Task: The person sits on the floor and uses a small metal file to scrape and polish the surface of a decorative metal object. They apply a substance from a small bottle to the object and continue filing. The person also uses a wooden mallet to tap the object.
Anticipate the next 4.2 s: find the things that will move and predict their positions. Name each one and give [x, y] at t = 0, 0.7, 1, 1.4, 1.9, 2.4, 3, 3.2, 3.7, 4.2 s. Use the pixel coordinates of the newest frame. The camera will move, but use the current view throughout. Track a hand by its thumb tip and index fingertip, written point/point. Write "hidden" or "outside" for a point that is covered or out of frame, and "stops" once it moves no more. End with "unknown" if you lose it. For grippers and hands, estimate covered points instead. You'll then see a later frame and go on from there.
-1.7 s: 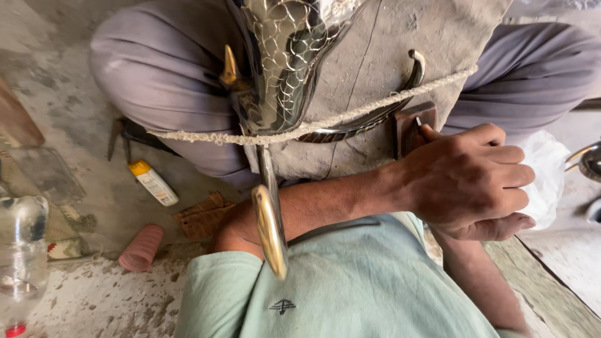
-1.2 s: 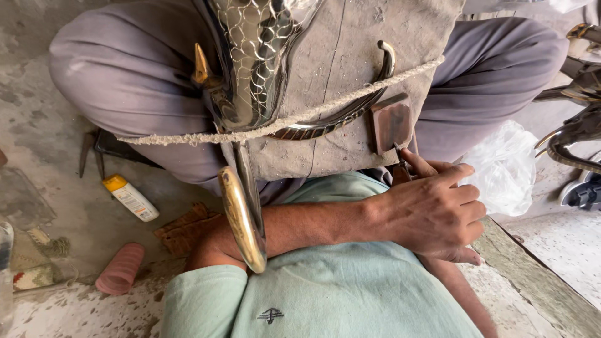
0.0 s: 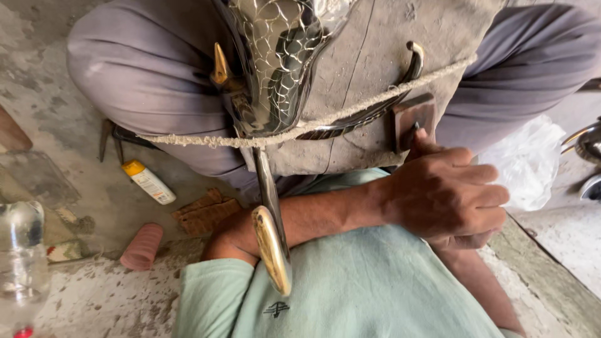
small metal chisel with wooden handle: [418, 129] [408, 132] [419, 123] [415, 135] [410, 155] [413, 130] [413, 147] [414, 120] [419, 124] [417, 172]
left hand: [483, 240]/[448, 233] [501, 234]/[461, 220] [494, 223]/[463, 221] [491, 235]/[464, 222] [489, 231]/[461, 222] [480, 223]/[454, 217] [492, 219]/[461, 213] [485, 219]/[456, 209] [494, 214]/[466, 204] [481, 294]/[475, 255]
right hand: [452, 142]/[487, 128] [459, 144]/[494, 129] [466, 143]/[500, 127] [467, 142]/[500, 127] [466, 139]/[495, 122] [465, 140]/[491, 121] [463, 142]/[485, 124] [460, 142]/[481, 125] [411, 159]/[427, 138] [412, 178]/[428, 155]

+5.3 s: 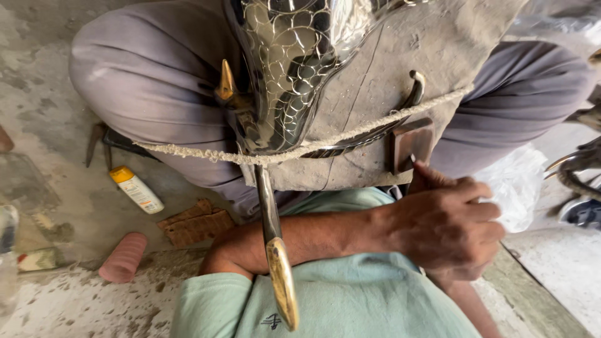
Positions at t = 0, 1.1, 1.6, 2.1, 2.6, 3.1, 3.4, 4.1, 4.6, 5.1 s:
small metal chisel with wooden handle: [414, 161] [413, 130] [422, 146] [417, 148] [423, 135] [413, 164] [433, 162] [434, 156] [451, 229] [457, 240]
left hand: [487, 259]/[459, 239] [496, 254]/[456, 234] [511, 243]/[474, 224] [505, 266]/[466, 237] [495, 262]/[463, 237] [492, 262]/[457, 240] [502, 258]/[474, 243] [517, 256]/[496, 233] [453, 240]/[464, 216] [464, 261]/[477, 248]
right hand: [484, 182]/[484, 192] [465, 167]/[470, 195] [471, 145]/[482, 172] [461, 137]/[489, 177] [471, 143]/[499, 171] [470, 143]/[495, 160] [472, 137]/[497, 148] [448, 151]/[455, 137] [429, 224]/[436, 209] [430, 221]/[440, 214]

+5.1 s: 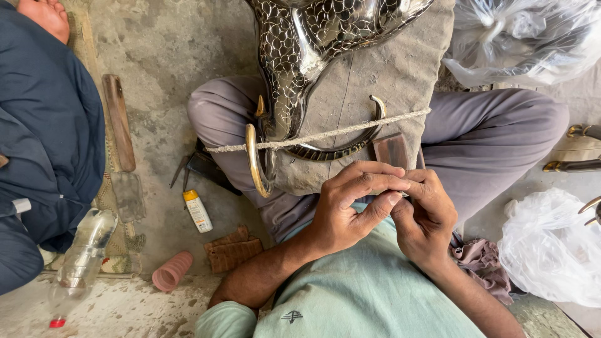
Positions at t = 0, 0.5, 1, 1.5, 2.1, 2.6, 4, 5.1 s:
small metal chisel with wooden handle: [404, 195] [400, 204] [392, 202] [390, 201] [393, 196] [415, 184] [400, 168] [400, 174]
left hand: [398, 197]/[404, 184] [389, 187]/[391, 180] [377, 198]/[385, 187] [375, 199]/[381, 185] [381, 207]/[391, 195] [372, 175]/[374, 156] [379, 157]/[369, 117] [383, 151]/[371, 115]
right hand: [394, 196]/[394, 181] [382, 202]/[385, 184] [376, 202]/[378, 182] [376, 200]/[374, 181] [375, 198]/[378, 185] [408, 181]/[412, 164] [397, 156]/[398, 148] [396, 155]/[396, 147]

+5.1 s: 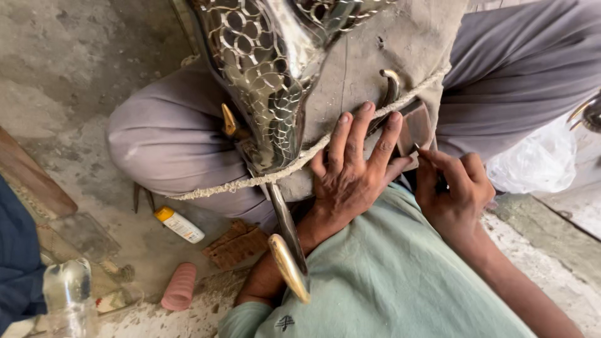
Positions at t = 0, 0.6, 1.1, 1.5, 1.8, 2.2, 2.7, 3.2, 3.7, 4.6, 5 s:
small metal chisel with wooden handle: [436, 176] [434, 173] [434, 179] [435, 155] [433, 158] [431, 177] [436, 176] [439, 160] [449, 169] [436, 178] [432, 169]
left hand: [415, 154]/[398, 114] [416, 160]/[397, 114] [412, 160]/[397, 117] [406, 157]/[393, 116] [407, 162]/[393, 117] [415, 158]/[396, 110] [410, 157]/[394, 110] [408, 164]/[393, 119] [419, 177]/[408, 126] [414, 164]/[397, 121] [411, 161]/[394, 113]
right hand: [425, 149]/[427, 143] [429, 145]/[429, 142] [428, 146]/[426, 147] [425, 152]/[426, 150] [422, 149]/[423, 145] [426, 141]/[422, 137] [430, 137]/[427, 132] [434, 148]/[432, 150] [433, 165]/[452, 152] [433, 160]/[433, 151] [428, 150]/[426, 145]

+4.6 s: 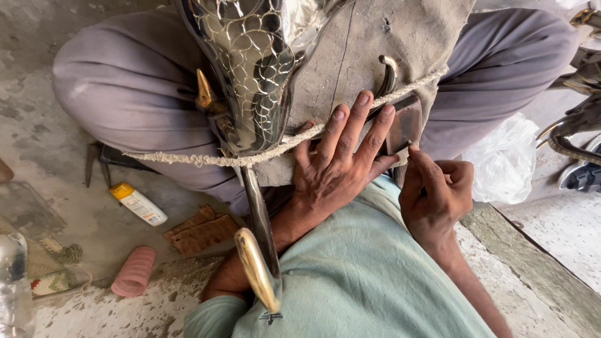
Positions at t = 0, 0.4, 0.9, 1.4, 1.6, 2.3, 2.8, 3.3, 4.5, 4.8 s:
small metal chisel with wooden handle: [419, 177] [415, 167] [417, 161] [418, 153] [420, 167] [455, 181] [456, 203] [465, 203] outside [120, 206]
flat wooden mallet: hidden hidden hidden hidden hidden [486, 155] [486, 155] [486, 155] [486, 155] [465, 167]
left hand: [398, 160]/[385, 113] [396, 157]/[383, 105] [399, 154]/[388, 109] [401, 147]/[389, 97] [405, 148]/[391, 99] [396, 166]/[395, 136] [450, 213]/[458, 197] [456, 214]/[466, 200] outside [80, 219]/[70, 194]
right hand: [416, 158]/[418, 149] [413, 147]/[412, 141] [410, 151]/[413, 138] [409, 139]/[410, 136] [414, 140]/[415, 131] [445, 162]/[453, 147] [427, 189]/[437, 179] [436, 194]/[449, 184] [422, 130]/[446, 94] [416, 139]/[443, 106]

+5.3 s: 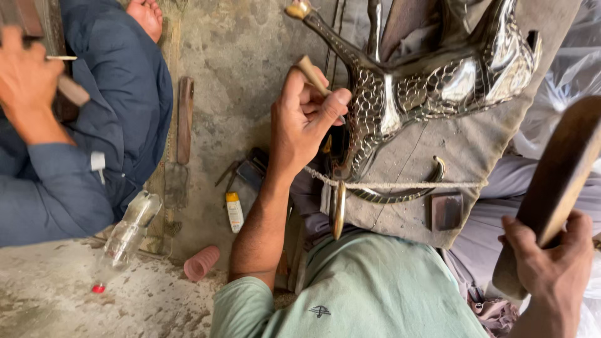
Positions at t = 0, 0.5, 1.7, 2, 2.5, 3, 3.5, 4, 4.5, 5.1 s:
small metal chisel with wooden handle: [322, 89] [390, 69] [385, 72] [385, 71] [386, 73] [388, 72] [292, 107] [446, 290] [480, 253] [440, 241]
flat wooden mallet: [549, 192] [591, 171] outside outside [512, 11] [516, 3] outside [457, 245] stops
left hand: [343, 93]/[328, 81] [395, 91]/[392, 60] [401, 81]/[385, 73] [400, 79]/[382, 75] [401, 83]/[383, 78] [401, 90]/[384, 81] [313, 116]/[300, 106] [452, 278]/[453, 277] [427, 246]/[450, 214] [433, 223]/[432, 173]
right hand: [512, 223]/[551, 218] [550, 168]/[570, 158] [553, 51]/outside [563, 46]/outside [589, 39]/outside [568, 48]/outside [566, 171]/[600, 150] [479, 253]/[451, 244] [474, 257]/[479, 247] [437, 234]/[446, 222]

